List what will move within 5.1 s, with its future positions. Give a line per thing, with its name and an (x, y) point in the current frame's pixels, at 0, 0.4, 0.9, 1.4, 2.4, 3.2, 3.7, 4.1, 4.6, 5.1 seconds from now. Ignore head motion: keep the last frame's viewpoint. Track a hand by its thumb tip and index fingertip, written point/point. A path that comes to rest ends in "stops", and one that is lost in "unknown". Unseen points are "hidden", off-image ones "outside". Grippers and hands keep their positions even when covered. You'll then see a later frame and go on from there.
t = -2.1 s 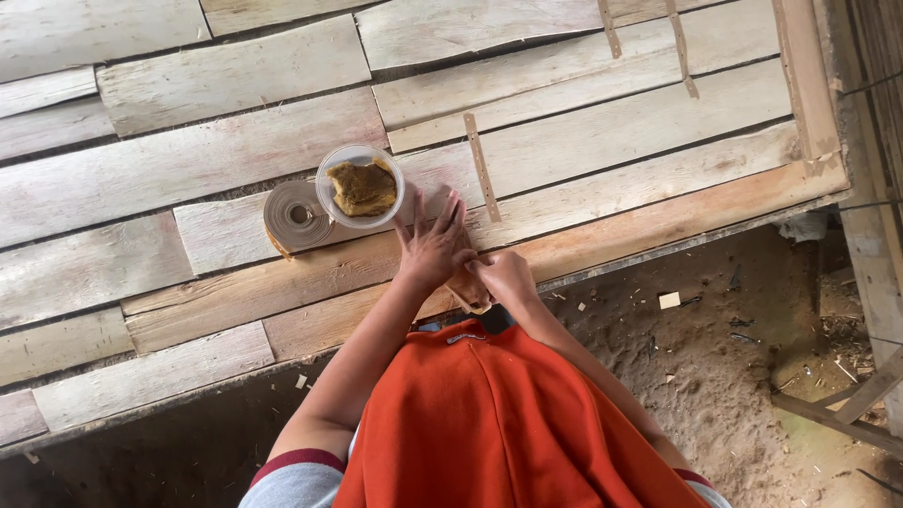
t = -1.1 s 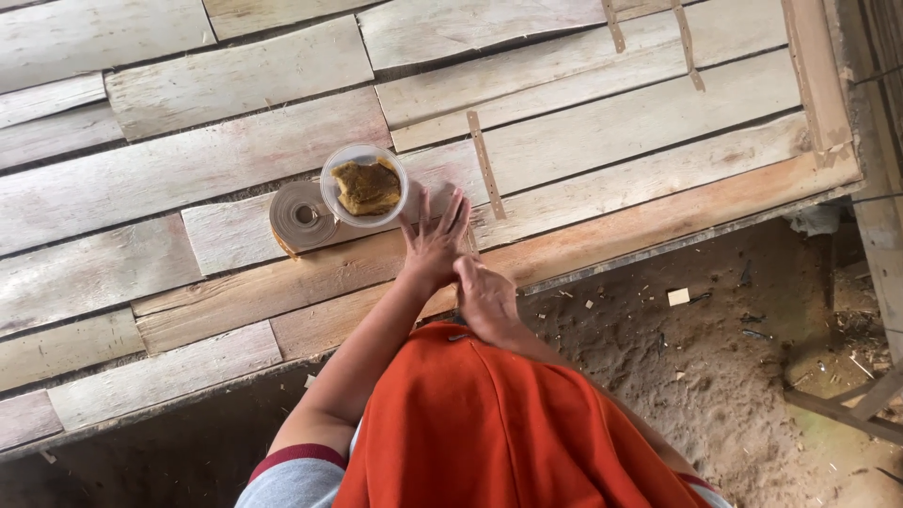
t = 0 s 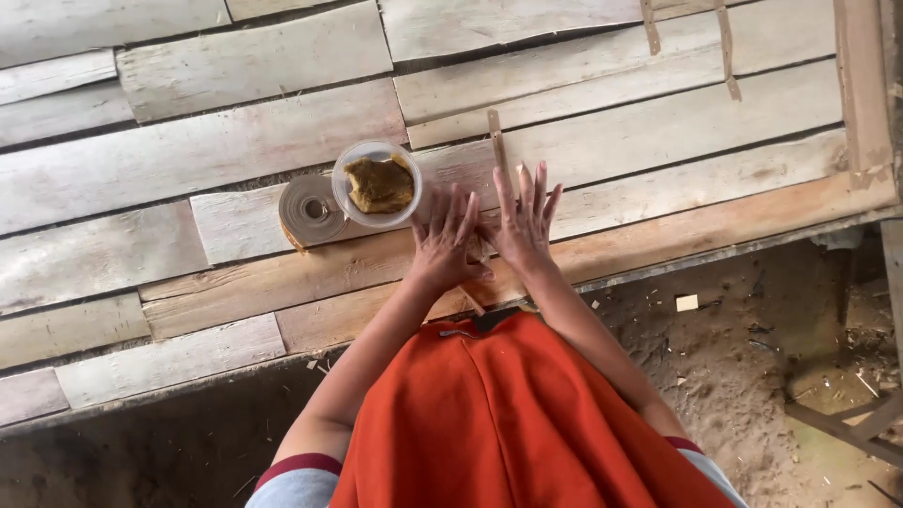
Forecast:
strip of brown perforated paper tape: (476, 296) (473, 300) (473, 298) (473, 285) (471, 305) (409, 186) (413, 166) (374, 169) (384, 162) (329, 214)
left hand: (487, 278)/(474, 197) (487, 242)/(486, 204) (466, 249)/(469, 193) (473, 256)/(465, 195) (474, 252)/(481, 210) (351, 257)/(359, 264) (338, 236)/(348, 246) (333, 217)/(343, 230) (352, 202)/(361, 220) (209, 286)/(246, 325)
right hand: (472, 223)/(499, 167) (475, 268)/(498, 208) (485, 243)/(521, 192) (468, 195)/(498, 148) (493, 272)/(499, 223) (516, 133)/(489, 68) (532, 123)/(512, 50) (552, 118)/(559, 36) (370, 242)/(346, 188) (378, 231)/(357, 200)

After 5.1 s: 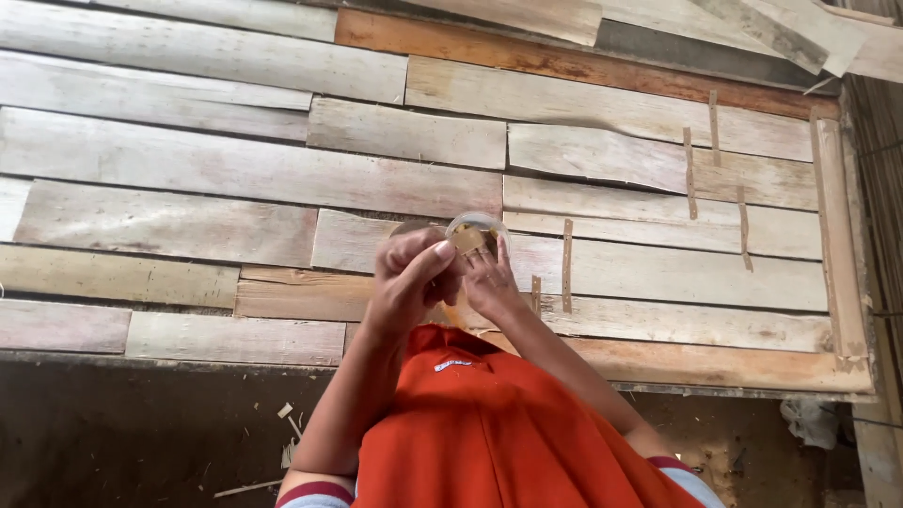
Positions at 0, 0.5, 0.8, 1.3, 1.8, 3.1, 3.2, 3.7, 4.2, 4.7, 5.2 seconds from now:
clear plastic cup with yellow sponge: (477, 237) (570, 268) (567, 277) stops
strip of brown perforated paper tape: (467, 243) (471, 210) (539, 287) (560, 230) (546, 163) (510, 159) (512, 158) (519, 151) (519, 154) (509, 159) (509, 159)
left hand: (451, 244)/(454, 281) (486, 228)/(492, 213) (551, 275)/(563, 256) (548, 149)/(536, 141) (542, 100)/(538, 100) (504, 120)/(502, 116) (503, 119)/(501, 114) (505, 110)/(505, 109) (494, 114)/(497, 114) (494, 113)/(498, 111) (504, 112)/(501, 108)
right hand: (462, 278)/(453, 249) (532, 281)/(544, 253) (557, 202)/(557, 181) (560, 241)/(576, 200) (547, 162)/(555, 138) (513, 159)/(524, 147) (513, 160)/(523, 147) (518, 158)/(523, 145) (522, 160)/(524, 149) (510, 167)/(522, 148) (511, 160)/(522, 147)

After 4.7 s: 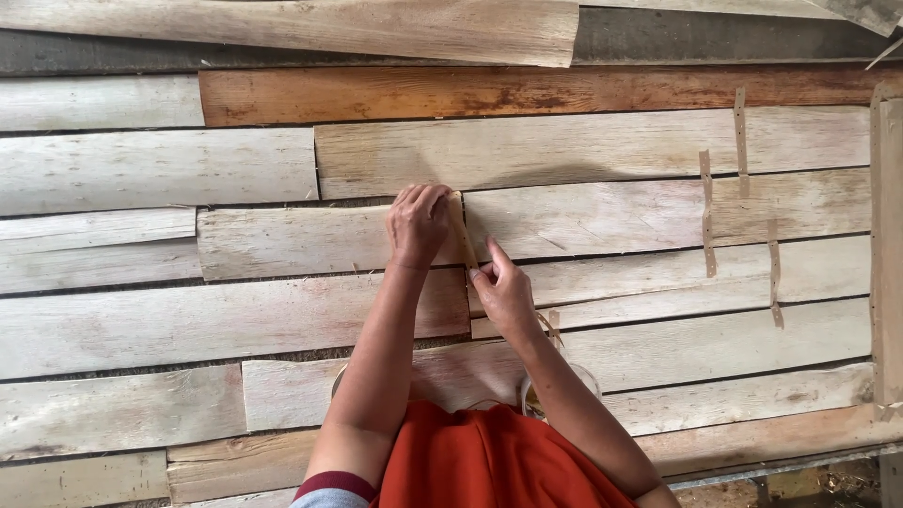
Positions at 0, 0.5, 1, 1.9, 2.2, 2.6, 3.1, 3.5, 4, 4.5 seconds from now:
strip of brown perforated paper tape: (471, 260) (471, 259) (471, 255) (468, 259) (471, 266) (467, 269) (468, 266) (468, 270) (468, 277) (469, 279)
left hand: (444, 195)/(448, 193) (457, 189)/(453, 185) (456, 188)/(449, 184) (468, 208)/(468, 184) (471, 209)/(468, 181) (469, 210)/(467, 182) (473, 229)/(467, 182) (472, 237)/(473, 182) (471, 254)/(470, 206) (474, 260)/(477, 221)
right hand: (473, 275)/(486, 238) (472, 269)/(485, 237) (472, 267)/(487, 236) (465, 273)/(480, 239) (474, 284)/(481, 263) (474, 288)/(475, 276) (471, 284)/(474, 251) (470, 286)/(476, 249) (475, 286)/(480, 250) (469, 286)/(478, 263)

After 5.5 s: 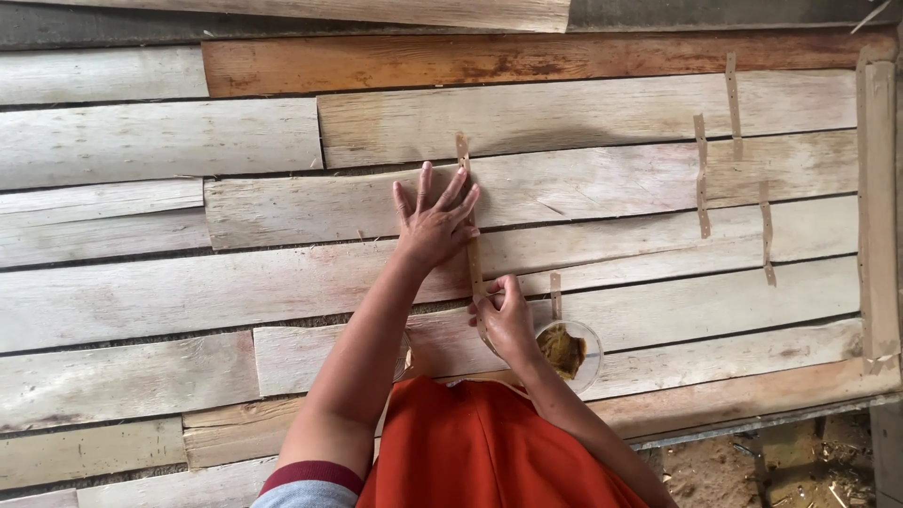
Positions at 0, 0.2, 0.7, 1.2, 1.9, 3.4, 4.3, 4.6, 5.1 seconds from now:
strip of brown perforated paper tape: (476, 268) (476, 273) (476, 281) (476, 284) (478, 295) (478, 312) (480, 312) (497, 338) (486, 286)
left hand: (478, 234)/(478, 190) (479, 237)/(478, 189) (476, 237)/(477, 189) (480, 239)/(481, 211) (482, 266)/(484, 229) (483, 287)/(486, 248) (484, 321)/(486, 248) (484, 321)/(487, 248) (471, 309)/(482, 260)
right hand: (476, 299)/(485, 290) (475, 298)/(485, 292) (472, 299)/(481, 295) (462, 300)/(476, 297) (468, 301)/(480, 297) (472, 319)/(484, 326) (485, 327)/(488, 320) (504, 259)/(528, 258) (472, 189)/(501, 164)

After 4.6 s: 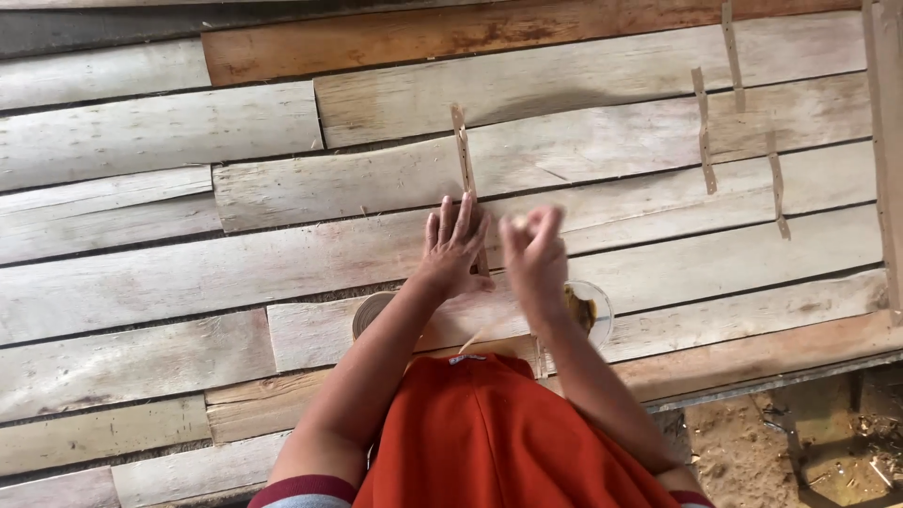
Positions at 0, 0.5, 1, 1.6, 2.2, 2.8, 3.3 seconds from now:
strip of brown perforated paper tape: (501, 296) (490, 255) (487, 234) (480, 190) (491, 150) (486, 204) (494, 182)
left hand: (491, 290)/(489, 216) (476, 277)/(485, 229) (473, 189)/(461, 143) (473, 180)/(462, 140) (472, 179)/(459, 139) (479, 203)/(476, 156) (479, 188)/(478, 158)
right hand: (503, 217)/(527, 215) (470, 160)/(498, 132) (469, 144)/(497, 123) (459, 106)/(496, 79) (493, 63)/(541, 33) (466, 174)/(493, 112) (493, 213)/(494, 143)

